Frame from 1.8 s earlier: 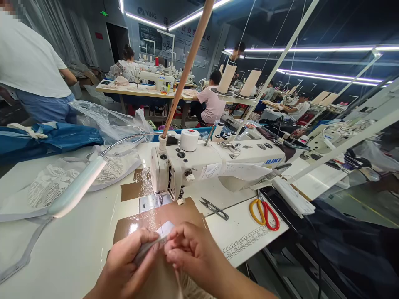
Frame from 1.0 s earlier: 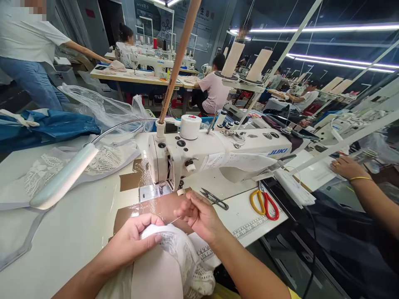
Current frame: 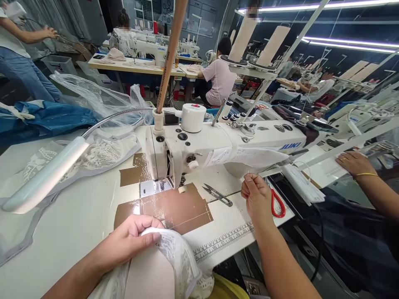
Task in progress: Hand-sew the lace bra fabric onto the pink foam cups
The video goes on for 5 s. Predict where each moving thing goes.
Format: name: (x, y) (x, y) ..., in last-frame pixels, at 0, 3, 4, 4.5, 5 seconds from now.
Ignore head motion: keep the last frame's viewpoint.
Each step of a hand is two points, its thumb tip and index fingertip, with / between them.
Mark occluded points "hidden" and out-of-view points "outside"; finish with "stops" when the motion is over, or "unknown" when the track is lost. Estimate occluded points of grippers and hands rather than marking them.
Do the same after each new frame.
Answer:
white lace bra with pink foam cups: (159, 270) (175, 270) (152, 287) (152, 283) (151, 284)
left hand: (164, 232)/(163, 242) (159, 256)/(165, 256) (163, 249)/(164, 263) (163, 246)/(163, 258) (162, 246)/(163, 258)
right hand: (246, 176)/(247, 180) (188, 256)/(179, 259) (177, 251)/(172, 254) (174, 252)/(174, 253) (175, 255)/(172, 253)

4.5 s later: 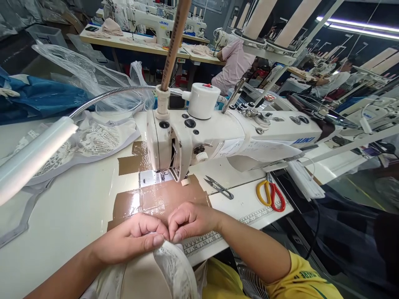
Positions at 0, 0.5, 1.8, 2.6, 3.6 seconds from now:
white lace bra with pink foam cups: (153, 274) (152, 275) (153, 274) (153, 276) (142, 274)

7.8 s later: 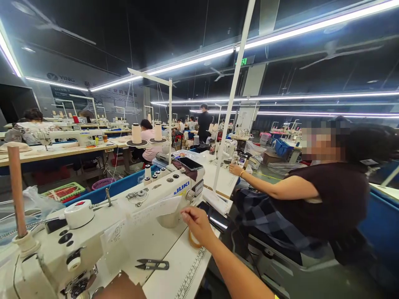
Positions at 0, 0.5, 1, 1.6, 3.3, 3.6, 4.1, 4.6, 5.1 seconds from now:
right hand: (185, 211)/(182, 213) (156, 263)/(153, 268) outside outside (161, 270)/(161, 280) outside outside outside outside

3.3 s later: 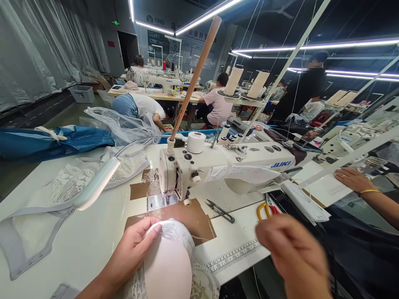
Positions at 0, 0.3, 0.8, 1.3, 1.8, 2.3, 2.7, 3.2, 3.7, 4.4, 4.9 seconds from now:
white lace bra with pink foam cups: (168, 264) (167, 264) (165, 264) (163, 265) stops
left hand: (163, 223)/(164, 235) (165, 225)/(165, 236) (163, 225)/(166, 232) (163, 227)/(159, 240) stops
right hand: (272, 234)/(266, 241) (183, 232)/(176, 237) (180, 232)/(175, 236) (180, 234)/(174, 239) (178, 235)/(172, 238) (180, 234)/(171, 236) (180, 233)/(171, 234) (179, 236)/(172, 238) stops

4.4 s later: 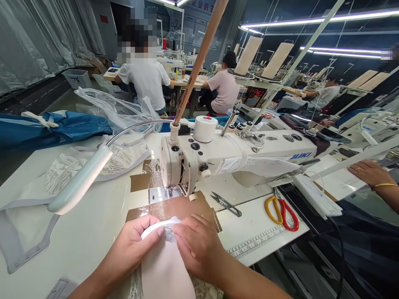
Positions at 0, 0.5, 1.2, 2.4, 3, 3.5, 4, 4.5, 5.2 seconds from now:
white lace bra with pink foam cups: (165, 266) (164, 266) (163, 266) (162, 258) (163, 256) stops
left hand: (165, 226)/(162, 237) (165, 224)/(162, 237) (164, 225)/(160, 238) (161, 221)/(158, 232) (161, 220)/(158, 233) (162, 221)/(159, 232) (161, 215)/(157, 233) (162, 221)/(160, 235) (162, 219)/(160, 236)
right hand: (183, 234)/(174, 235) (184, 233)/(173, 234) (182, 236)/(174, 238) (179, 227)/(174, 235) stops

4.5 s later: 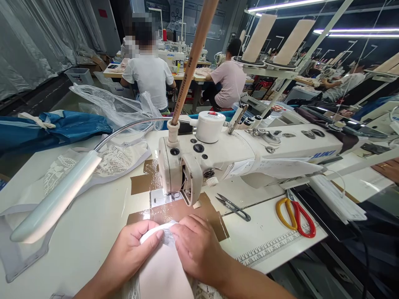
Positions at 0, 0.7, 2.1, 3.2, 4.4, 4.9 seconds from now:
white lace bra with pink foam cups: (163, 267) (163, 267) (164, 267) (164, 267) outside outside
left hand: (163, 230)/(162, 244) (163, 227)/(162, 245) (160, 229)/(159, 247) (162, 229)/(161, 247) (164, 248)/(162, 263) outside/(168, 293)
right hand: (183, 235)/(175, 239) (183, 237)/(174, 238) (183, 239)/(174, 241) (183, 240)/(174, 241) (183, 253)/(183, 268) outside

